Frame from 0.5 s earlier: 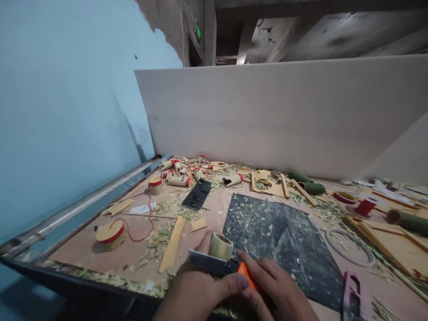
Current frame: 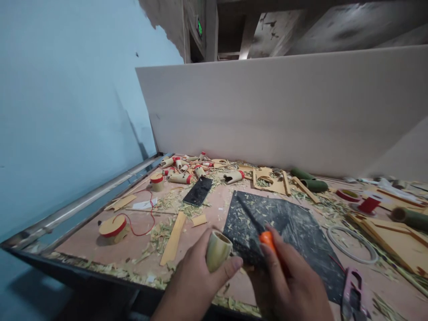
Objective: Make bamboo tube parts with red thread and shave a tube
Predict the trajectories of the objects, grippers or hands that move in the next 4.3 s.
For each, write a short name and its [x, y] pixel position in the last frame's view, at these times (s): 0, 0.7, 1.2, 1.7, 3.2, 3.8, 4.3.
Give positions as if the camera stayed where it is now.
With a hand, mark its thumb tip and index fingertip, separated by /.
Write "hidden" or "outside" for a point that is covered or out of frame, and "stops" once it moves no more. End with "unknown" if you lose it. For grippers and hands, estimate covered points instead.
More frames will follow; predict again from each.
orange-handled utility knife: [265, 237] [258, 246] [260, 249] [249, 259] [253, 250] stops
left hand: [240, 255]/[225, 239] [233, 255]/[226, 230] [221, 237]/[220, 227] [232, 259]/[223, 232] [241, 256]/[226, 238] [239, 256]/[220, 232] [238, 257]/[221, 234]
right hand: [259, 251]/[257, 230] [258, 259]/[255, 238] [258, 260]/[258, 245] [251, 271]/[248, 246] [255, 262]/[251, 240] stops

